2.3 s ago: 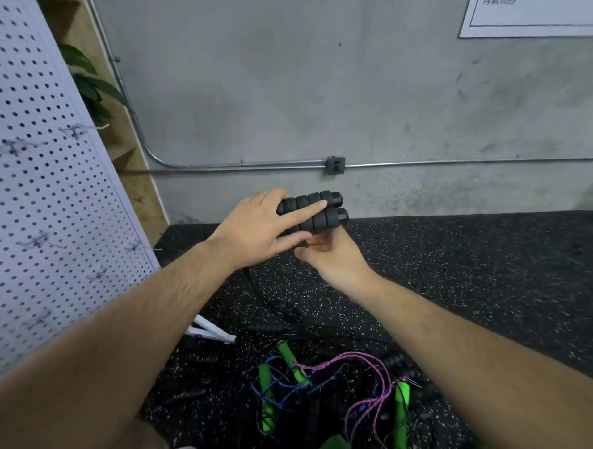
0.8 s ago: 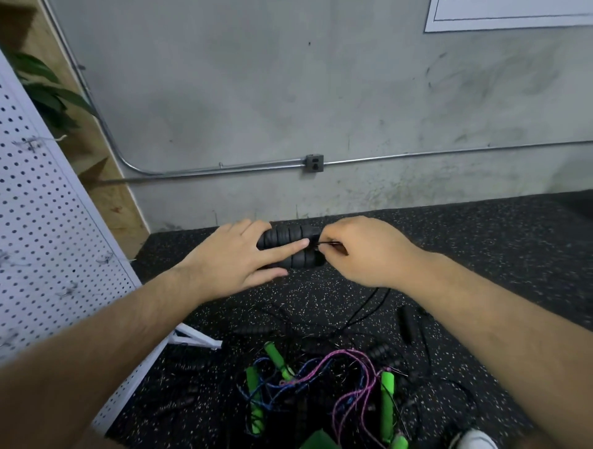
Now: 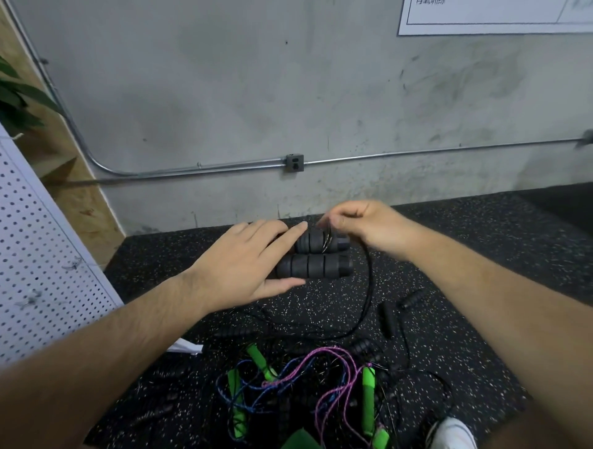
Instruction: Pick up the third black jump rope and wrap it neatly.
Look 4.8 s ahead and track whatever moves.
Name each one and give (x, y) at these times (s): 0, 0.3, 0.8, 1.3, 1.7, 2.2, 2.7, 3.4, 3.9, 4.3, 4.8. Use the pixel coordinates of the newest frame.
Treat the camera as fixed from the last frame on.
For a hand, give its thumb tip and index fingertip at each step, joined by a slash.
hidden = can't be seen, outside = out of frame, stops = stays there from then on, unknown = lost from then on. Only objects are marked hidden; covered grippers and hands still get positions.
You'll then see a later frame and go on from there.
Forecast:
black jump rope with black foam handles: (306, 255) (284, 224) (288, 267) (284, 232) (273, 246) (309, 257) (277, 233) (319, 273) (297, 231) (275, 229) (299, 284)
left hand: (297, 271)/(292, 215) (277, 241)/(272, 194) (281, 283)/(285, 232) (278, 250)/(271, 196) (266, 264)/(265, 216) (299, 275)/(288, 216) (267, 252)/(257, 206) (297, 289)/(303, 233) (286, 259)/(282, 203) (266, 255)/(257, 208) (283, 298)/(296, 256)
right hand: (322, 225)/(313, 230) (290, 268)/(290, 286) (309, 236)/(306, 234) (286, 269)/(292, 287) (293, 262)/(309, 279) (308, 247)/(304, 251) (275, 280)/(293, 299) (315, 241)/(312, 241) (291, 254)/(286, 277) (287, 299)/(292, 312) (315, 217)/(311, 219)

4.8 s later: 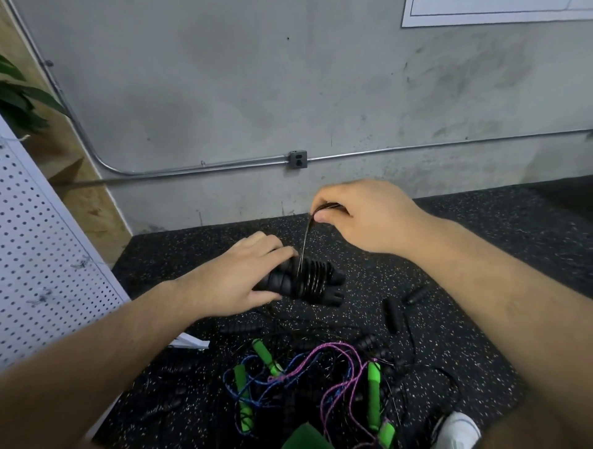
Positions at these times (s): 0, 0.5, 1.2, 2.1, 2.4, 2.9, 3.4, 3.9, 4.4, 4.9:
black jump rope with black foam handles: (301, 280) (294, 228) (315, 283) (274, 244) (296, 269) (308, 216) (257, 187) (267, 193) (264, 190) (277, 194)
left hand: (286, 294)/(299, 252) (278, 255)/(273, 205) (290, 300)/(302, 246) (253, 261)/(263, 221) (273, 283)/(286, 229) (300, 255)/(282, 193) (255, 205)/(240, 177) (254, 205)/(263, 188) (249, 198)/(247, 162) (260, 202)/(259, 166)
right hand: (317, 213)/(313, 215) (285, 277)/(285, 299) (306, 233)/(311, 237) (261, 292)/(291, 321) (295, 231)/(298, 240) (306, 238)/(306, 247) (250, 249)/(253, 213) (286, 189)/(300, 144) (308, 200)/(285, 165) (327, 231)/(310, 217)

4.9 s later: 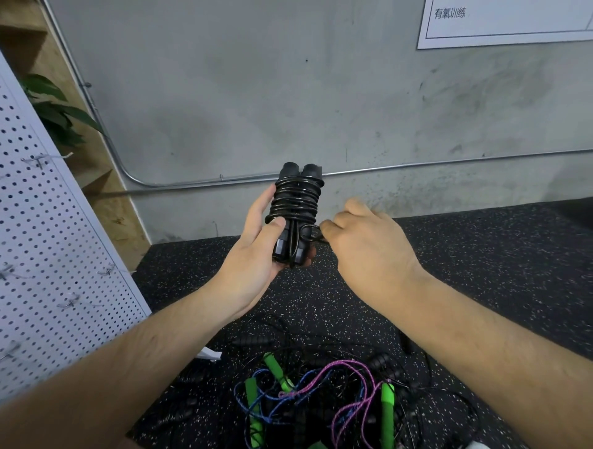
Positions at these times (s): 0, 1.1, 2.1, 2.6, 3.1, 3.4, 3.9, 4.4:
black jump rope with black foam handles: (296, 211) (303, 218) (296, 222) (302, 219) (303, 220) (298, 220) (298, 220) (307, 218)
left hand: (281, 219)/(280, 185) (287, 225)/(292, 191) (284, 239)/(289, 198) (288, 235)/(297, 196) (298, 236)/(295, 191) (286, 233)/(292, 193) (282, 233)/(297, 195) (291, 237)/(302, 194)
right hand: (344, 249)/(328, 234) (316, 254)/(327, 273) (301, 259)/(315, 269) (310, 249)/(308, 252) (313, 244)/(311, 237) (308, 244)/(304, 238) (302, 248)/(299, 244) (312, 235)/(308, 231)

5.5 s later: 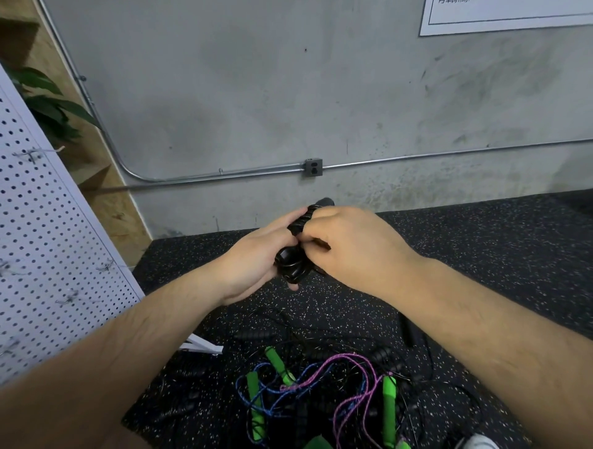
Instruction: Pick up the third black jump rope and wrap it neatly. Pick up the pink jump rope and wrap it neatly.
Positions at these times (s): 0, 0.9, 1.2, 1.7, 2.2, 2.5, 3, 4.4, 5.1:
black jump rope with black foam handles: (301, 241) (317, 267) (314, 263) (311, 263) (300, 250) (271, 247) (206, 288) (191, 367) (191, 367)
left hand: (296, 245)/(318, 215) (293, 231)/(307, 236) (291, 226)/(304, 230) (291, 228)/(303, 236) (275, 223)/(289, 226) (257, 234)/(257, 212) (192, 305)/(186, 262) (263, 373)/(267, 356) (297, 392)/(293, 395)
right hand: (305, 239)/(304, 246) (308, 224)/(315, 224) (312, 219)/(315, 218) (298, 225)/(316, 228) (290, 246)/(290, 207) (266, 266)/(264, 212) (198, 307)/(207, 263) (267, 371)/(271, 371) (322, 391)/(315, 375)

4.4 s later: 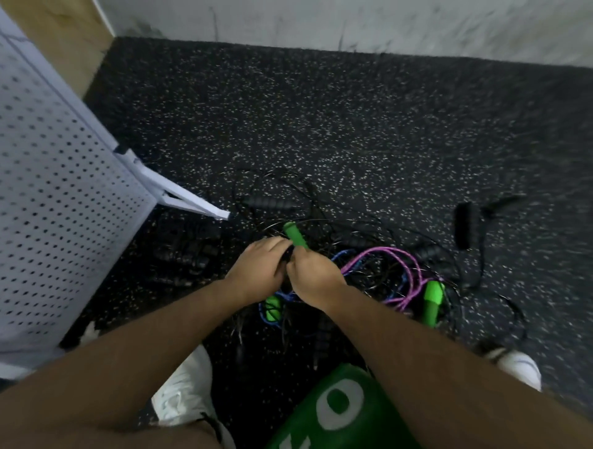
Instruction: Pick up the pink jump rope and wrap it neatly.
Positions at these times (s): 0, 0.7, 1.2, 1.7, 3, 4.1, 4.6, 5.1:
pink jump rope with green handles: (394, 278) (390, 293) (401, 302) (508, 200) (541, 139) (414, 156) (423, 192) (421, 187)
left hand: (291, 262)/(295, 240) (327, 284)/(321, 286) (358, 221)/(351, 233) outside outside unknown
right hand: (297, 262)/(300, 260) (362, 291)/(354, 270) (397, 232)/(398, 234) unknown

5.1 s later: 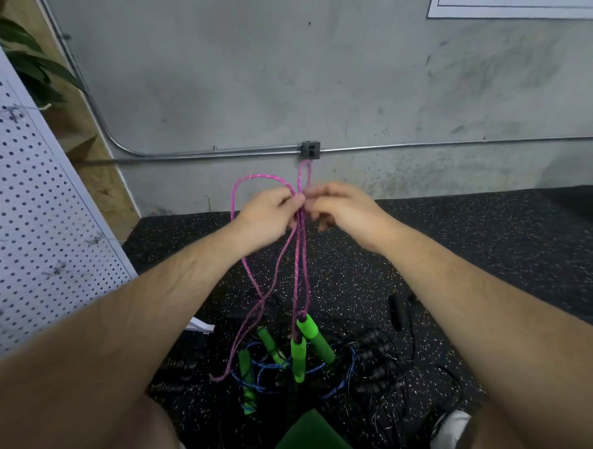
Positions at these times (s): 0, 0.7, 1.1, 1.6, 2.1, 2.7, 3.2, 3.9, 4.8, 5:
pink jump rope with green handles: (295, 278) (308, 272) (321, 273) (313, 272) (314, 265) (299, 248) (302, 226) (302, 220) (290, 200) (288, 196)
left hand: (302, 196)/(304, 211) (306, 234)/(312, 235) (326, 229)/(326, 234) (312, 189)/(315, 197) (312, 222)/(318, 228) (297, 193)/(292, 210) (274, 190)/(274, 212) (283, 235)/(280, 200) (281, 220)/(292, 190) (284, 217)/(295, 187)
right hand: (306, 205)/(301, 200) (308, 186)/(312, 196) (324, 179)/(326, 194) (300, 242)/(310, 245) (304, 203)/(313, 216) (275, 250)/(325, 207) (300, 247)/(321, 221) (323, 239)/(323, 204) (302, 233)/(322, 197) (228, 269)/(243, 239)

